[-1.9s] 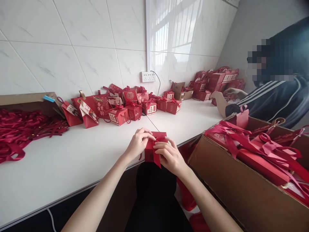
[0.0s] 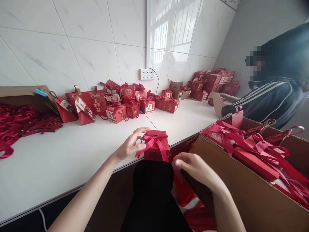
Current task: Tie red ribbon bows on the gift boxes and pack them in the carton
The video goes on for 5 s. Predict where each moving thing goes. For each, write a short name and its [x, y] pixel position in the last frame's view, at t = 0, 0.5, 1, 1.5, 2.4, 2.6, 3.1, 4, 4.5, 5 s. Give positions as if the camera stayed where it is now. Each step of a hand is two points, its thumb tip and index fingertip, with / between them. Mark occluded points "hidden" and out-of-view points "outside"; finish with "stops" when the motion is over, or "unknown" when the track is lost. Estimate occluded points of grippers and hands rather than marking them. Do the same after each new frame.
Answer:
red gift box with ribbon bow: [156, 146] [146, 181] [138, 192] [135, 192] [149, 140] [149, 138] [149, 137] stops
left hand: [146, 143]/[151, 130] [141, 153]/[145, 153] [124, 170]/[129, 172] [126, 214]/[121, 189] [132, 129]/[136, 130] [134, 131]/[133, 128] [149, 142]/[148, 131] [146, 128]/[141, 131] [143, 129]/[136, 137] [144, 131]/[150, 133]
right hand: [172, 159]/[174, 165] [153, 167]/[151, 166] [151, 176]/[149, 173] [151, 175]/[151, 178] [165, 129]/[166, 139] [158, 138]/[163, 130] [151, 144]/[153, 126] [156, 125]/[165, 135] [157, 123]/[160, 127] [153, 146]/[146, 139]

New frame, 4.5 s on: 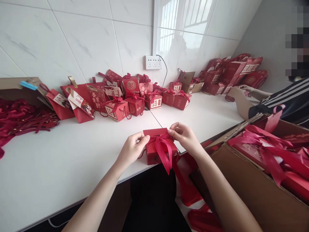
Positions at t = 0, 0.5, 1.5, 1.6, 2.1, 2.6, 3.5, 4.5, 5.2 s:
left hand: [149, 135]/[140, 145] [150, 137]/[157, 140] [159, 145]/[160, 142] [158, 147]/[160, 142] [158, 151]/[159, 144] [159, 156]/[158, 149] [156, 146]/[160, 144] [150, 137]/[140, 148] [153, 157]/[157, 150]
right hand: [167, 128]/[170, 131] [162, 160]/[152, 150] [178, 149]/[185, 163] [176, 149]/[183, 163] [180, 156]/[182, 167] [172, 155]/[177, 161] [187, 140]/[190, 155] [169, 129]/[173, 139] [165, 161]/[168, 126]

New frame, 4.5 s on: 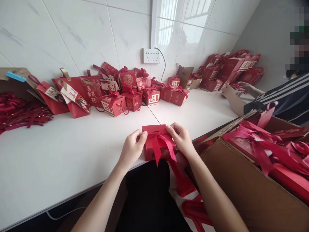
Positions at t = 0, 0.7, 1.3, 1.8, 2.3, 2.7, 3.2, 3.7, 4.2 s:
red gift box with ribbon bow: [157, 142] [158, 142] [192, 166] outside outside [229, 208] [150, 149] [133, 144] [134, 142]
left hand: [147, 132]/[138, 143] [150, 152]/[154, 145] [184, 178]/[185, 186] unknown
right hand: [166, 124]/[170, 134] [162, 156]/[166, 122] [190, 178]/[224, 153] unknown

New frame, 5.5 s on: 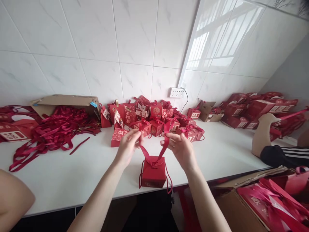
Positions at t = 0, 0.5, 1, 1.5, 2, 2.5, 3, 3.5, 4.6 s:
left hand: [139, 132]/[140, 135] [147, 164]/[142, 170] [149, 167]/[142, 171] [148, 168]/[139, 173] [149, 168]/[142, 174] [145, 170]/[147, 168] [154, 161]/[156, 166] [152, 160]/[152, 163] [151, 162]/[153, 172]
right hand: [184, 133]/[172, 138] [165, 161]/[168, 167] [163, 164]/[169, 169] [165, 164]/[170, 172] [161, 163]/[159, 169] [156, 163]/[151, 164] [156, 166]/[158, 162] [155, 165]/[161, 165] [158, 164]/[158, 166]

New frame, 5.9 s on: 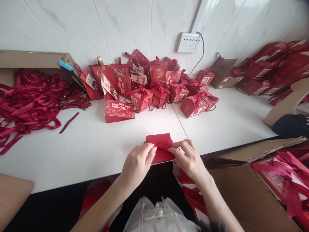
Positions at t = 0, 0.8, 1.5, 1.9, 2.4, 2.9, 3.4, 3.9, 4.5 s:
left hand: [153, 148]/[155, 152] [152, 147]/[150, 154] [152, 146]/[150, 153] [149, 143]/[144, 153] [149, 143]/[144, 152] [154, 147]/[152, 138] [158, 130]/[165, 129] [157, 149]/[154, 145] [156, 147]/[154, 152]
right hand: [179, 150]/[167, 150] [165, 148]/[172, 158] [166, 145]/[173, 158] [167, 145]/[173, 154] [172, 144]/[175, 152] [174, 141]/[174, 146] [182, 147]/[187, 156] [176, 159]/[180, 166] [176, 160]/[181, 168]

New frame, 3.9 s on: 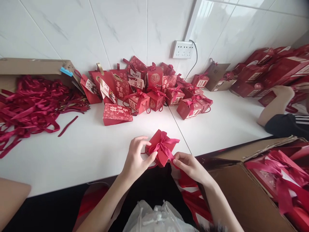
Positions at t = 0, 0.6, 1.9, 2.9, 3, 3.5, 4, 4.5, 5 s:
left hand: [153, 150]/[150, 146] [152, 148]/[150, 153] [154, 141]/[155, 140] [164, 145]/[165, 145] [164, 146]/[165, 147] [165, 146]/[164, 148] [159, 140]/[155, 135] [156, 140]/[150, 149] [155, 141]/[150, 149]
right hand: [172, 159]/[176, 166] [172, 161]/[177, 169] [170, 187]/[172, 191] [173, 148]/[180, 157] [172, 153]/[182, 164] [176, 160]/[187, 170] [182, 143]/[187, 155] [173, 141]/[178, 152] [178, 141]/[180, 152]

